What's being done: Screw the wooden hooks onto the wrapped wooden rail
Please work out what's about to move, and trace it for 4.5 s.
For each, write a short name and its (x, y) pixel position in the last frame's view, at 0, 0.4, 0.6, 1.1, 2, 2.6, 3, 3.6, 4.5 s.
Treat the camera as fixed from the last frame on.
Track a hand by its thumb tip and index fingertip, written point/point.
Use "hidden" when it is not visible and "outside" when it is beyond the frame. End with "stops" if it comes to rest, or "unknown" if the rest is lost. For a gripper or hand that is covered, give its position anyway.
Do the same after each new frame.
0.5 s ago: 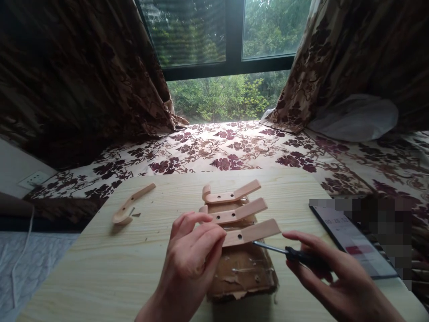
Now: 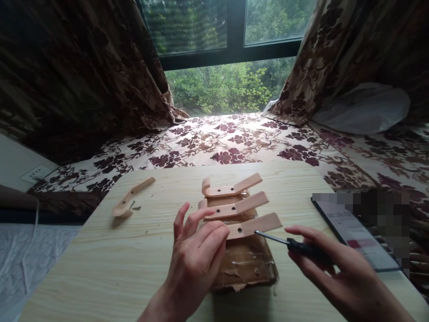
black-handled screwdriver: (298, 247) (294, 252) (286, 244) (278, 249) (255, 243) (264, 233) (250, 227) (247, 225) (242, 222)
left hand: (223, 233)/(235, 235) (224, 232)/(235, 234) (225, 230)/(233, 238) (224, 231)/(230, 234) (210, 247)/(222, 226) (248, 283)/(253, 255) (245, 274)/(250, 251) (243, 269)/(251, 253) (245, 273)/(253, 253)
right hand: (294, 252)/(288, 232) (292, 259)/(284, 235) (293, 256)/(281, 239) (284, 263)/(275, 248) (258, 253)/(245, 241) (265, 244)/(256, 237) (256, 228)/(264, 241) (243, 231)/(248, 237) (247, 223)/(255, 225)

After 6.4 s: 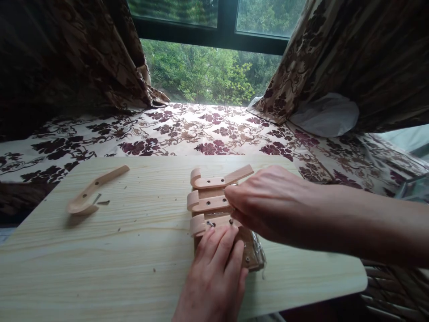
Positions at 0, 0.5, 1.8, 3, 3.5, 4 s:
black-handled screwdriver: hidden (237, 211) (232, 213) (220, 217) (215, 220) (219, 215)
left hand: (239, 265)/(245, 243) (239, 265)/(246, 245) (224, 280)/(217, 243) unknown
right hand: (238, 210)/(250, 219) (249, 213)/(252, 221) (240, 218)/(252, 225) (229, 222)/(231, 225) (230, 229)/(227, 230) (225, 237)/(231, 245)

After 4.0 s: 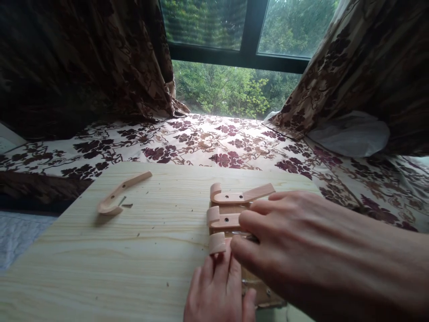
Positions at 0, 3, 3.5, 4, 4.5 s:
black-handled screwdriver: (249, 238) hidden hidden hidden (245, 246)
left hand: (234, 286)/(234, 253) (243, 286)/(240, 249) (239, 288)/(236, 250) (239, 286)/(237, 252) (239, 284)/(239, 248)
right hand: (257, 264)/(264, 274) (264, 248)/(265, 264) (257, 240)/(266, 260) (262, 249)/(262, 263) (263, 248)/(266, 257)

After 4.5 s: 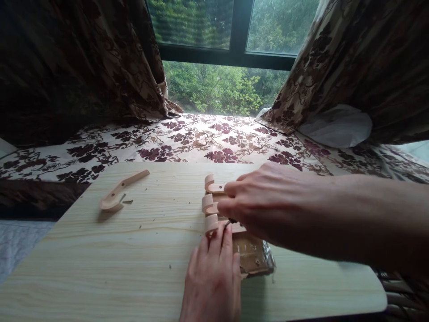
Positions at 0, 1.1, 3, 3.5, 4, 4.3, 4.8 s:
black-handled screwdriver: (232, 220) hidden hidden hidden hidden (236, 208) (246, 212)
right hand: (246, 220)/(248, 226) (241, 234)/(238, 242) (241, 224)/(246, 237) unknown

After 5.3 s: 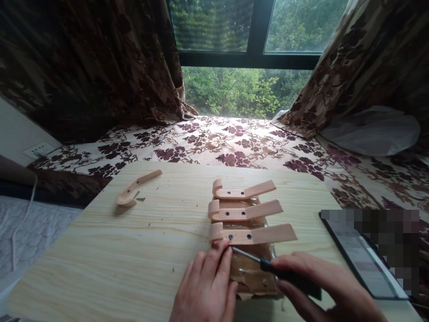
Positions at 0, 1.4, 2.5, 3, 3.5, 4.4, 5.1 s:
black-handled screwdriver: (273, 268) (261, 221) (237, 199) (239, 199) (241, 199) (241, 199) (243, 191)
left hand: (226, 278)/(229, 249) (237, 271)/(234, 240) (229, 243)/(232, 224) (229, 244)/(232, 225) (231, 244)/(233, 224) stops
right hand: (280, 278)/(274, 267) (254, 228)/(257, 229) (230, 206)/(227, 201) (230, 207)/(236, 207) (234, 203)/(242, 207) (231, 204)/(244, 206) (232, 195)/(248, 198)

